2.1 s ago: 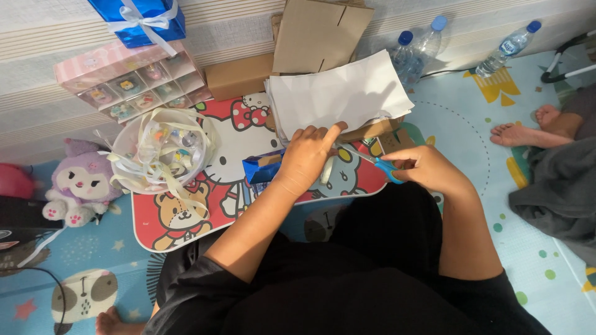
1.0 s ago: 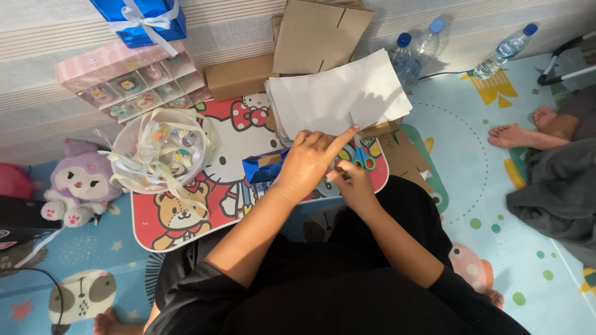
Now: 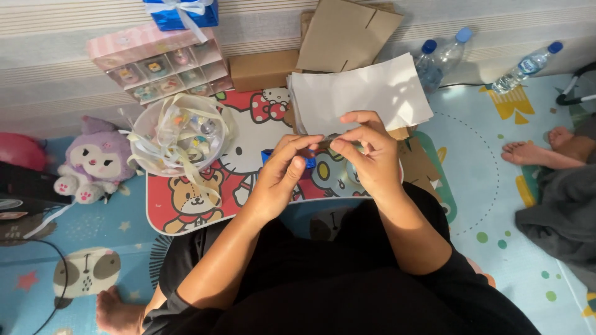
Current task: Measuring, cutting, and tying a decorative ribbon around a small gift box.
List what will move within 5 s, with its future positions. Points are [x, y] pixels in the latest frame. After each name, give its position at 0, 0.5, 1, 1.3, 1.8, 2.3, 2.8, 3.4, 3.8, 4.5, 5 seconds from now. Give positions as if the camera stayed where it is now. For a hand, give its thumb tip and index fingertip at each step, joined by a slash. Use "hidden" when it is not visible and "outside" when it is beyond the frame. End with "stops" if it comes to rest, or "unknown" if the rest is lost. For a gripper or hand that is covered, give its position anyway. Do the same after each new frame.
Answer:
small blue foil-wrapped gift box: [287, 160] [282, 162] [284, 162] [285, 161] [284, 162] [282, 161] [281, 164] [279, 165] stops
left hand: [300, 155]/[321, 137] [281, 179]/[260, 142] [277, 168]/[269, 151] [280, 169]/[275, 152] [275, 166]/[279, 156] [275, 166]/[279, 158] [278, 168]/[280, 160] stops
right hand: [333, 144]/[338, 141] [298, 170]/[330, 114] [293, 163]/[317, 123] [297, 162]/[322, 119] [298, 164]/[322, 122] [309, 146]/[311, 127] [290, 159]/[295, 157] [289, 162]/[296, 159] [289, 162]/[296, 160] [284, 160]/[296, 161] [282, 161]/[311, 161]

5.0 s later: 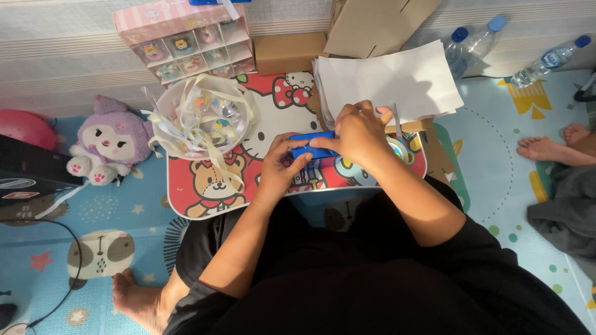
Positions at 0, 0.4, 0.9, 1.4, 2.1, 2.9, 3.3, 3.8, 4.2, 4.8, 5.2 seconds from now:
small blue foil-wrapped gift box: [312, 146] [315, 146] [312, 145] [305, 153] [300, 142] stops
cream satin ribbon: hidden hidden hidden hidden [198, 140] [251, 145] [257, 149] [285, 132] [310, 136] [387, 137] [391, 150]
left hand: [311, 154]/[307, 141] [309, 155]/[305, 141] [278, 147]/[285, 128] [291, 166]/[282, 141] [233, 127]/[224, 134] [287, 163]/[286, 163] [296, 175]/[291, 173] [286, 166]/[286, 164] [256, 157]/[255, 157] [244, 149]/[244, 148] [225, 162]/[226, 165]
right hand: [312, 144]/[340, 145] [338, 136]/[359, 141] [322, 168]/[332, 128] [312, 179]/[308, 160] [323, 169]/[325, 149] [290, 151]/[277, 157] [288, 156]/[288, 160] [321, 135]/[321, 119] [398, 100]/[402, 88] [588, 132]/[578, 120] [591, 143]/[579, 125]

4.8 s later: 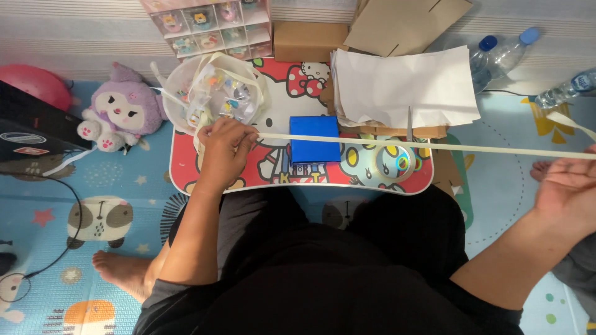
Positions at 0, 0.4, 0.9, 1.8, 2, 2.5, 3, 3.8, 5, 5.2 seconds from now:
small blue foil-wrapped gift box: [314, 140] [314, 140] [314, 140] [312, 138] [355, 98] [428, 65] [323, 137] [324, 152] stops
cream satin ribbon: [400, 144] [403, 158] [366, 163] [316, 185] [313, 192] [330, 137] [279, 154] [271, 152] [281, 132] [297, 139]
left hand: [255, 139]/[255, 137] [235, 149]/[236, 152] [211, 178]/[207, 181] [216, 166]/[216, 170] [210, 159]/[212, 162] [216, 156]/[217, 148] [201, 151]/[206, 148] [181, 137]/[189, 134] [272, 109]/[260, 81] [313, 116]/[301, 67]
right hand: outside outside [542, 144]/[563, 134] [325, 166]/[308, 117] [364, 140]/[367, 71] [425, 110]/[449, 38] [333, 167]/[321, 112] [406, 111]/[411, 91] [466, 88]/[469, 76] [412, 99]/[412, 87]

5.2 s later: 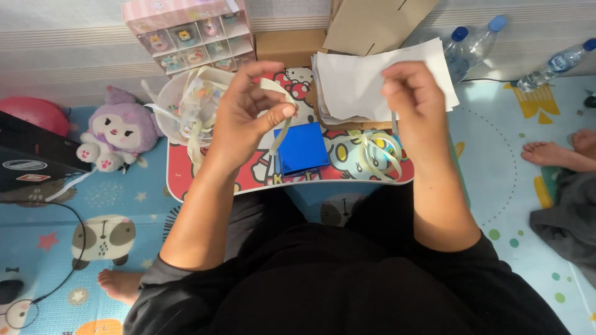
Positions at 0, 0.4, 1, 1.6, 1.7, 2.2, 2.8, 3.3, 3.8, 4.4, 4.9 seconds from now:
small blue foil-wrapped gift box: [303, 149] [303, 149] [303, 149] [303, 149] [310, 144] [321, 129] [305, 137] [306, 142] [312, 147] stops
cream satin ribbon: [280, 138] [284, 143] [256, 155] [264, 155] [264, 155] [277, 156] [261, 160] [258, 174] [257, 160] [285, 105] [318, 93]
left hand: [292, 114]/[276, 68] [296, 121]/[290, 106] [254, 125]/[259, 119] [226, 125]/[227, 119] [226, 127]/[227, 122] [229, 133]/[231, 128] [233, 133]/[235, 127] [214, 120]/[216, 114] [201, 104]/[202, 98] [289, 71]/[301, 64] [331, 67]/[330, 43]
right hand: [387, 91]/[385, 79] [357, 143]/[369, 133] [385, 133]/[385, 130] [336, 167]/[336, 119] [328, 183]/[320, 118] [341, 139]/[328, 117] [322, 140]/[341, 125] [325, 169]/[305, 120] [355, 116]/[350, 90] [409, 58]/[397, 51] [358, 56]/[362, 39]

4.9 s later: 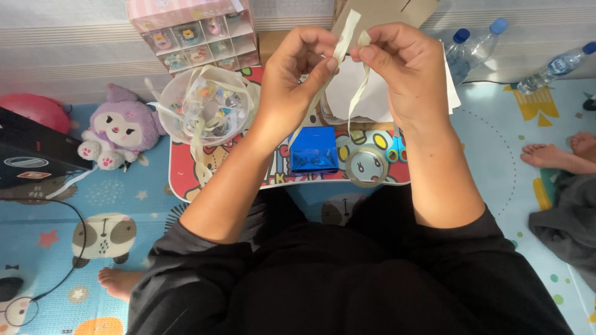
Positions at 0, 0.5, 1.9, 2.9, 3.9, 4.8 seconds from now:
cream satin ribbon: [321, 93] [335, 98] [317, 115] [317, 141] [316, 146] [312, 154]
left hand: [334, 67]/[334, 42] [339, 70]/[332, 52] [234, 104]/[245, 118] [300, 149]/[286, 146] [289, 157]/[286, 163] [274, 157]/[276, 166]
right hand: [362, 56]/[365, 39] [339, 60]/[343, 52] [407, 86]/[411, 72] [337, 143]/[343, 139] [333, 142]/[343, 144] [334, 144]/[344, 147]

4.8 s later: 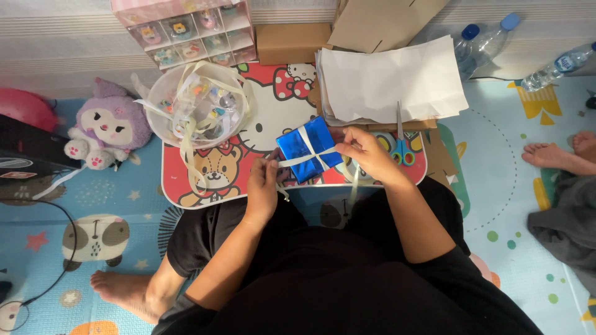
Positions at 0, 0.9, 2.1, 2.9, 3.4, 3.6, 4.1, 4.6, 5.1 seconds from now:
small blue foil-wrapped gift box: [309, 150] [302, 153] [303, 144] [302, 145] [301, 144] [301, 142] [293, 145] stops
cream satin ribbon: [313, 155] [308, 150] [299, 149] [299, 148] [297, 146] [298, 143] [292, 147] [294, 144] [296, 143]
left hand: [274, 158]/[275, 167] [268, 163]/[269, 164] [301, 174]/[301, 113] [305, 173]/[294, 123] [302, 173]/[292, 126] [308, 177]/[290, 114] [270, 171]/[254, 139] [237, 165]/[235, 164] [207, 163]/[204, 161]
right hand: [336, 145]/[347, 148] [331, 144]/[337, 148] [306, 176]/[308, 108] [307, 176]/[304, 114] [306, 176]/[304, 114] [307, 175]/[305, 113] [322, 168]/[318, 119] [348, 134]/[353, 131] [366, 136]/[371, 134]

